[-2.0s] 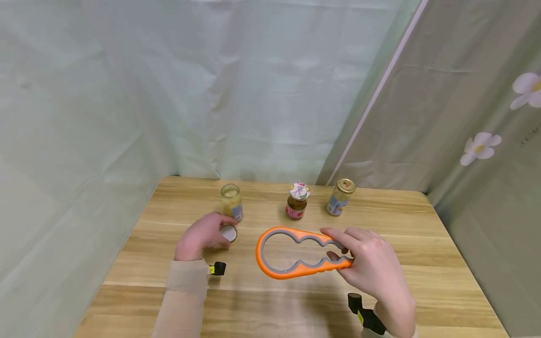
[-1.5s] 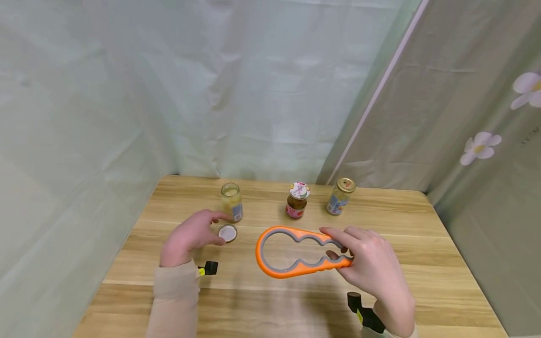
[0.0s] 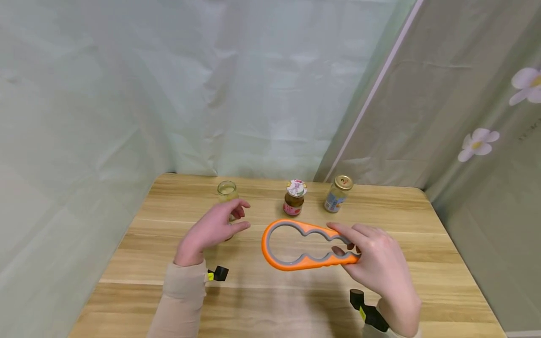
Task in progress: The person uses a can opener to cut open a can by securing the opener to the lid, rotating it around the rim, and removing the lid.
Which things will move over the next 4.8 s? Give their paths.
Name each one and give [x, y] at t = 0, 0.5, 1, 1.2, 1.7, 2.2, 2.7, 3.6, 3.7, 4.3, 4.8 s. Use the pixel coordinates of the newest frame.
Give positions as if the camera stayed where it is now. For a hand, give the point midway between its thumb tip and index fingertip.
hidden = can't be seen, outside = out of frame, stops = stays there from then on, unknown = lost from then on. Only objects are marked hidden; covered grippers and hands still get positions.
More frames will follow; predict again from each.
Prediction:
orange and gray jar opener: [308, 245] [311, 244] [311, 244] [312, 243] [314, 240] [325, 236] stops
left hand: [241, 217] [243, 210] [243, 208] [245, 206] [253, 205] [262, 202] [276, 195] [289, 196] stops
right hand: [325, 239] [327, 239] [327, 241] [328, 240] [330, 238] [342, 235] stops

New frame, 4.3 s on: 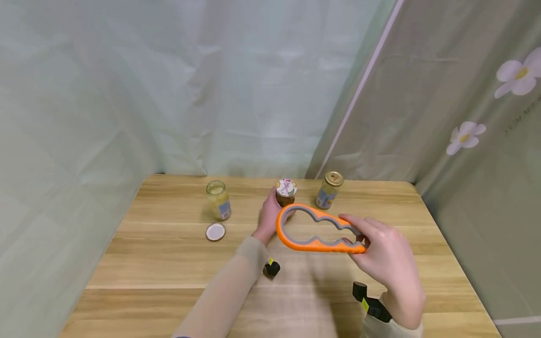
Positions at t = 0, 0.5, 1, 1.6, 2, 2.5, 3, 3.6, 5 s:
orange and gray jar opener: [318, 230] [317, 232] [315, 233] [313, 228] [313, 225] [310, 226] [305, 230] [301, 234] [294, 229]
brown sauce jar with pink label: [285, 200] [284, 202] [283, 205] [266, 216] [277, 226] [286, 233] [289, 237] [293, 242] [293, 247]
white lid with colorful print: [287, 188] [286, 189] [286, 195] [267, 204] [279, 217] [287, 222] [293, 227] [300, 234] [298, 231]
left hand: [279, 196] [279, 197] [281, 203] [270, 213] [283, 224] [291, 227] [295, 236] [301, 241] [298, 242]
right hand: [334, 230] [333, 232] [330, 233] [330, 228] [330, 225] [326, 226] [321, 227] [321, 231] [309, 236]

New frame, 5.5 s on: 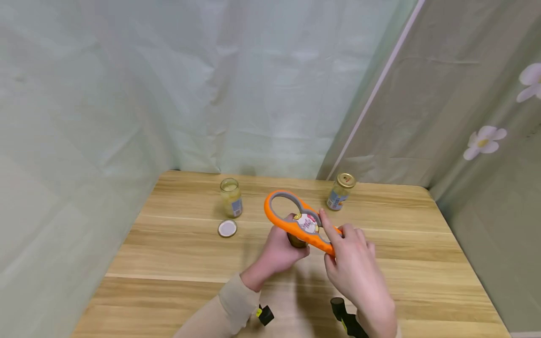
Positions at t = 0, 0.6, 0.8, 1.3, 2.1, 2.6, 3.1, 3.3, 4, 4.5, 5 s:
orange and gray jar opener: [303, 223] [303, 222] [303, 221] [300, 220] [297, 221] [292, 216] [289, 214] [289, 215] [293, 219] [295, 224] [298, 231]
white lid with colorful print: [308, 223] [306, 221] [307, 221] [305, 222] [303, 222] [298, 218] [295, 217] [295, 218] [300, 221] [302, 225] [306, 230]
left hand: [300, 237] [302, 238] [302, 238] [299, 237] [301, 235] [296, 229] [295, 230] [296, 230] [300, 235] [305, 240] [309, 244]
right hand: [315, 232] [313, 247] [310, 247] [312, 227] [312, 225] [310, 220] [313, 222] [312, 223] [312, 223] [317, 226] [327, 234]

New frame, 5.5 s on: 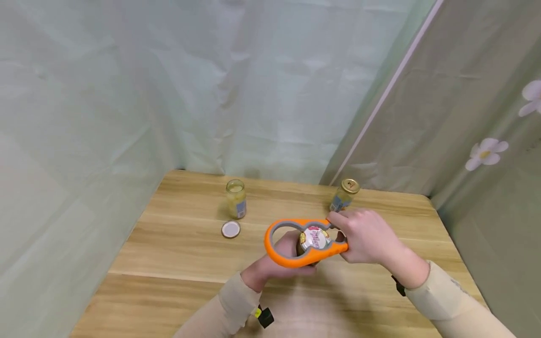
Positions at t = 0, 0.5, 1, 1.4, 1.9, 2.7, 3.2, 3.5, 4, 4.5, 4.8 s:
orange and gray jar opener: [306, 241] [308, 244] [312, 231] [323, 224] [323, 219] [326, 221] [324, 221] [319, 222] [316, 223] stops
brown sauce jar with pink label: [308, 248] [308, 250] [309, 243] [300, 231] [292, 221] [279, 208] [270, 204] stops
white lid with colorful print: [314, 238] [315, 241] [320, 231] [330, 227] [329, 224] [332, 224] [329, 225] [326, 226] [322, 227] stops
left hand: [315, 250] [317, 249] [311, 250] [303, 240] [296, 226] [278, 211] [267, 205] [265, 204] [263, 203] [261, 204] [258, 201]

